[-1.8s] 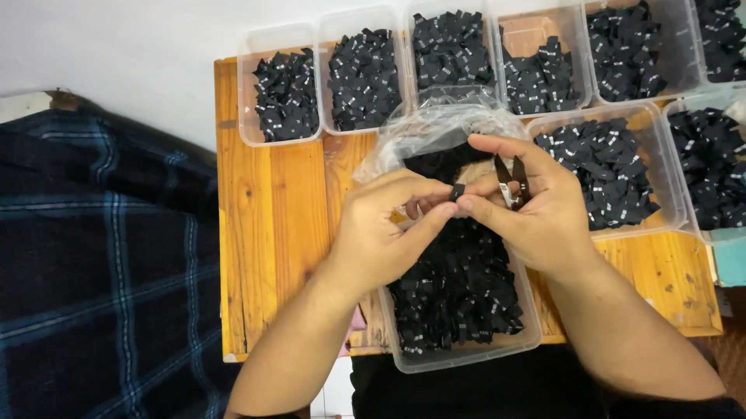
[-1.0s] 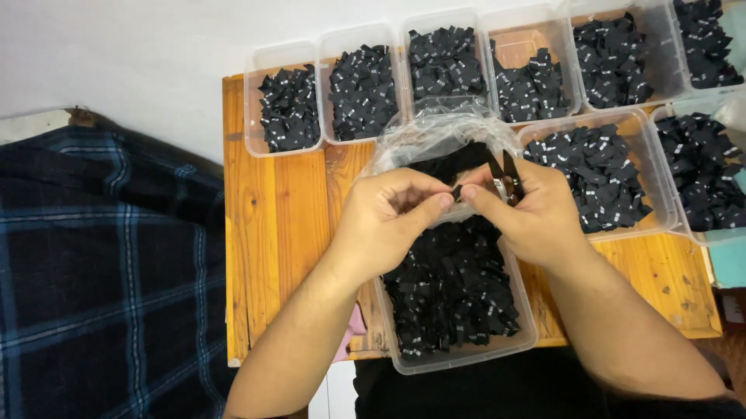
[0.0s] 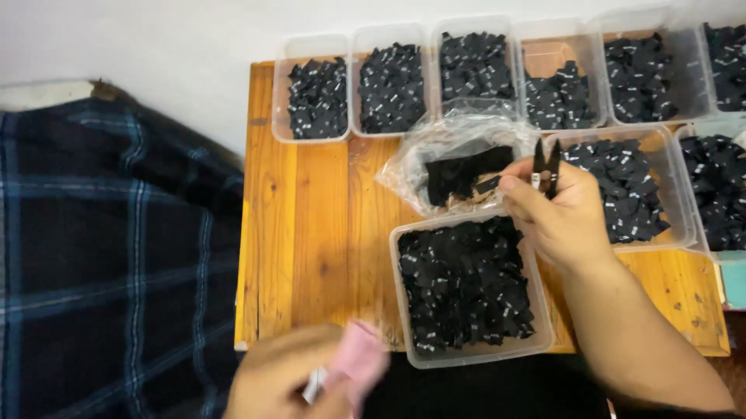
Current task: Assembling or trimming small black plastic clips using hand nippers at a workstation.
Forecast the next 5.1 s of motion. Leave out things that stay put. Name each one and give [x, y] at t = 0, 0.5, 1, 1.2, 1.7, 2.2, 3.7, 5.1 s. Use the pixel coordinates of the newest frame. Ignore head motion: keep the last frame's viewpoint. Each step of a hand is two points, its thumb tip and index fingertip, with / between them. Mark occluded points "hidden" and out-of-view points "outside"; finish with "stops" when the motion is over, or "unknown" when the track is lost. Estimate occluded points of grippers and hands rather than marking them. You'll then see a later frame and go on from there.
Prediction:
black thread nippers: [544, 172] [540, 183] [547, 190] [549, 184] [553, 176] [540, 167] [524, 178] [589, 156]
small black label piece: [488, 184] [482, 196] [486, 204] [489, 200] [492, 195] [485, 174] [473, 184] hidden
pink cloth: [356, 363] [356, 346] [357, 326] [358, 317] [381, 325] stops
right hand: [506, 181]/[508, 186] [494, 191]/[496, 187] [500, 199]/[498, 195] [507, 196]/[508, 201] [511, 190]/[509, 192] [496, 177]/[494, 173] [486, 186]/[484, 182] [551, 159]/[545, 160]

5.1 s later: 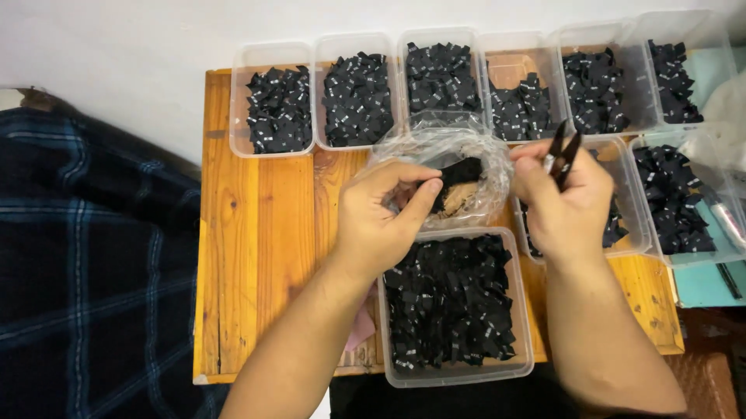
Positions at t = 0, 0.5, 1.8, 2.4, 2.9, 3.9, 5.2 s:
black thread nippers: [559, 157] [539, 156] [521, 202] [523, 196] [497, 203] [476, 222] [466, 222]
small black label piece: hidden hidden [465, 206] [468, 206] [445, 191] [453, 205] [454, 206]
left hand: [435, 181]/[438, 179] [376, 158]/[379, 156] [461, 204]/[461, 196] [461, 208]/[463, 200] [441, 190]/[442, 186] [446, 203]/[454, 202] [448, 206]/[455, 207]
right hand: [524, 159]/[518, 161] [496, 166]/[531, 164] [476, 207]/[473, 201] [476, 205]/[474, 203] [509, 194]/[468, 196] [462, 223]/[454, 210] [464, 219]/[456, 215]

